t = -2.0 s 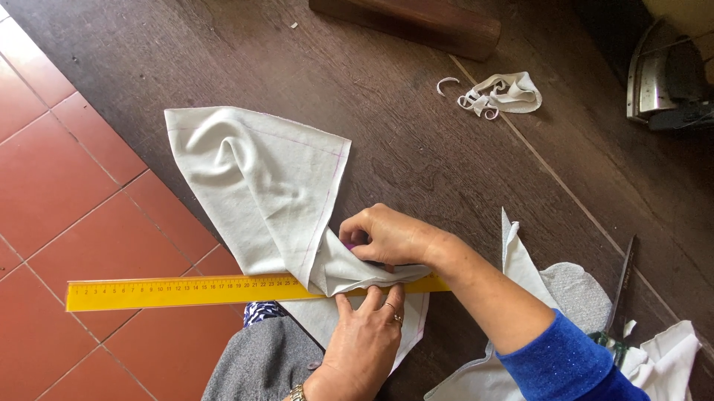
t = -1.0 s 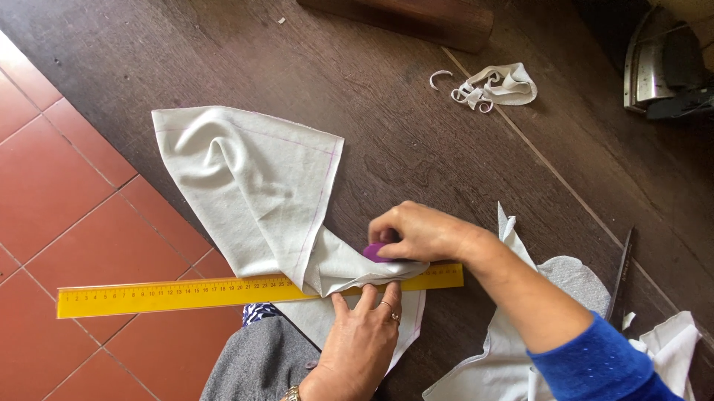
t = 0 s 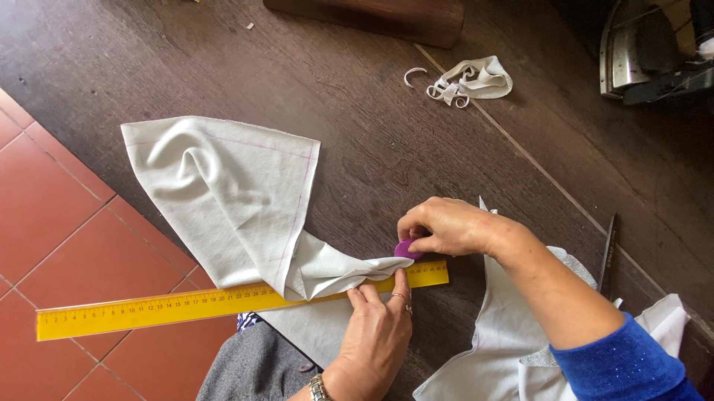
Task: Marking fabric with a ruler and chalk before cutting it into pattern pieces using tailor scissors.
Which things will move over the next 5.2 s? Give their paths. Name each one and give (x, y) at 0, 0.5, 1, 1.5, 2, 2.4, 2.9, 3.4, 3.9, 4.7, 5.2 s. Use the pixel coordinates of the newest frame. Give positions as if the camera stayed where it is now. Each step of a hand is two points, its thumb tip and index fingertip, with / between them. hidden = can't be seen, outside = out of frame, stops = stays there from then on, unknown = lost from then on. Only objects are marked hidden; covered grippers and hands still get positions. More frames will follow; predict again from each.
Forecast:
yellow ruler: (248, 299) (247, 301) (251, 302) (256, 301) (255, 302) (252, 303) (252, 303) (252, 302) (254, 302) (239, 310) (235, 288)
purple tailor's chalk: (406, 250) (441, 246) (440, 271) (439, 269) (438, 270) (437, 270) (438, 269) (437, 269) (438, 269) (450, 302) (441, 309)
white chalk-marked fabric piece: (251, 223) (252, 223) (265, 233) (271, 215) (271, 212) (268, 212) (281, 217) (246, 194) (261, 208) stops
left hand: (399, 316)/(401, 293) (394, 317)/(399, 292) (297, 197)/(306, 169) (224, 94)/(208, 99) (206, 113)/(168, 84) (220, 184)/(222, 156) (283, 203)/(288, 184) (327, 197)/(340, 178) (250, 320)/(237, 281) (186, 322)/(186, 297) (192, 295)/(195, 270)
right hand: (410, 251)/(410, 248) (444, 256)/(443, 254) (443, 276)/(446, 272) (443, 275)/(446, 272) (441, 276)/(443, 273) (439, 276)/(442, 272) (441, 276)/(443, 272) (439, 275)/(443, 272) (441, 276)/(443, 272) (452, 313)/(450, 301) (444, 320)/(438, 308)

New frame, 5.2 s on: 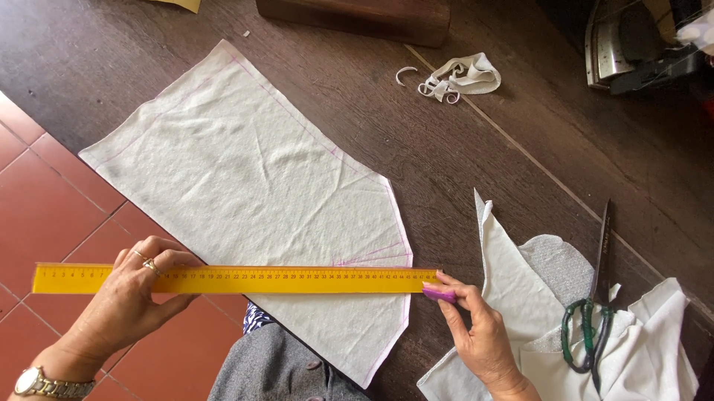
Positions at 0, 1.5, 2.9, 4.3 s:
purple tailor's chalk: (438, 293) (440, 289) (381, 192) (346, 241)
white chalk-marked fabric piece: (263, 205) (263, 205) (263, 205) (253, 215)
left hand: (199, 290)/(201, 266) (201, 287)/(200, 262) (363, 323)/(376, 287) (365, 323)/(377, 286)
right hand: (442, 303)/(436, 292) (444, 300)/(438, 289) (386, 197)/(386, 190) (353, 245)/(346, 250)

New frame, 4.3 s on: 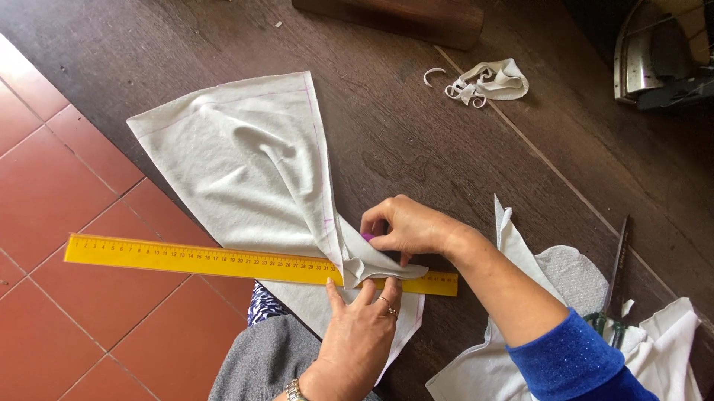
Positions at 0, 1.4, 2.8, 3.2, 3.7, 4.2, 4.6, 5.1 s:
yellow ruler: (266, 266) (266, 265) (261, 263) (268, 265) (280, 265) (286, 268) (282, 271) (329, 194)
purple tailor's chalk: (368, 238) (449, 256) (427, 287) (426, 288) (434, 289) (437, 288) (453, 261) (409, 307)
white chalk-marked fabric piece: (273, 206) (275, 203) (279, 200) (286, 196) (288, 167) (284, 192) stops
left hand: (380, 322)/(394, 286) (382, 322)/(394, 294) (298, 122)/(288, 115) (304, 166)/(316, 149) (374, 202)/(390, 197) (208, 270)/(194, 237) (166, 255)/(182, 235) (279, 134)/(296, 107)
right hand: (376, 243)/(368, 248) (447, 259)/(453, 260) (428, 294)/(432, 292) (429, 298)/(432, 294) (436, 299)/(441, 292) (439, 294)/(443, 295) (452, 269)/(448, 265) (407, 314)/(404, 309)

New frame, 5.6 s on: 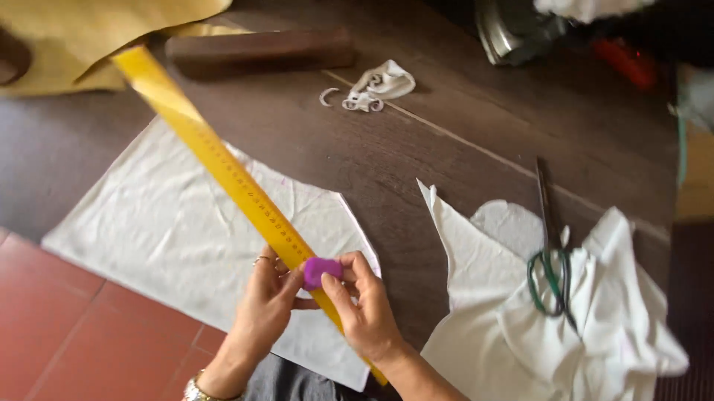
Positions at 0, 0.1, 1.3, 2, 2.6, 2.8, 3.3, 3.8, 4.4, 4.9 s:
yellow ruler: (254, 204) (248, 223) (293, 273) (291, 270) (292, 271) (290, 272) (256, 181) (257, 183) (294, 295) (264, 266)
purple tailor's chalk: (321, 272) (344, 273) (333, 274) (315, 282) (370, 249) (316, 267) (325, 268) (322, 269) (323, 293) (387, 250)
white chalk-marked fabric piece: (223, 234) (223, 234) (223, 234) (223, 234) (223, 234) (226, 253) stops
left hand: (305, 263)/(297, 258) (292, 271)/(285, 260) (301, 292)/(297, 305) (300, 295)/(294, 306) (301, 303)/(298, 296) (300, 306)/(298, 300) (295, 307)/(299, 303) (295, 306)/(298, 302) (297, 297)/(301, 299) (279, 301)/(281, 315)
right hand: (324, 281)/(326, 277) (349, 276)/(345, 268) (335, 279)/(334, 268) (314, 288)/(311, 273) (370, 253)/(377, 242) (319, 268)/(325, 260) (321, 270)/(328, 261) (320, 281)/(324, 274) (330, 294)/(331, 290) (391, 255)/(395, 253)

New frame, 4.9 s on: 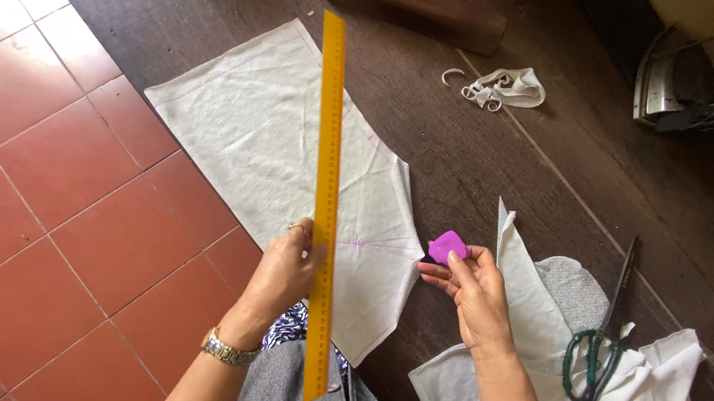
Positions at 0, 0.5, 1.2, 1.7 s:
yellow ruler: (327, 203) (335, 219) stops
purple tailor's chalk: (447, 247) (403, 240) (356, 245) (358, 261)
left hand: (326, 243)/(322, 256) (332, 247)/(324, 257) (336, 253)/(330, 254) (331, 249)/(326, 255)
right hand: (451, 254)/(454, 254) (407, 246)/(412, 242) (354, 248)/(358, 229) (357, 259)/(360, 246)

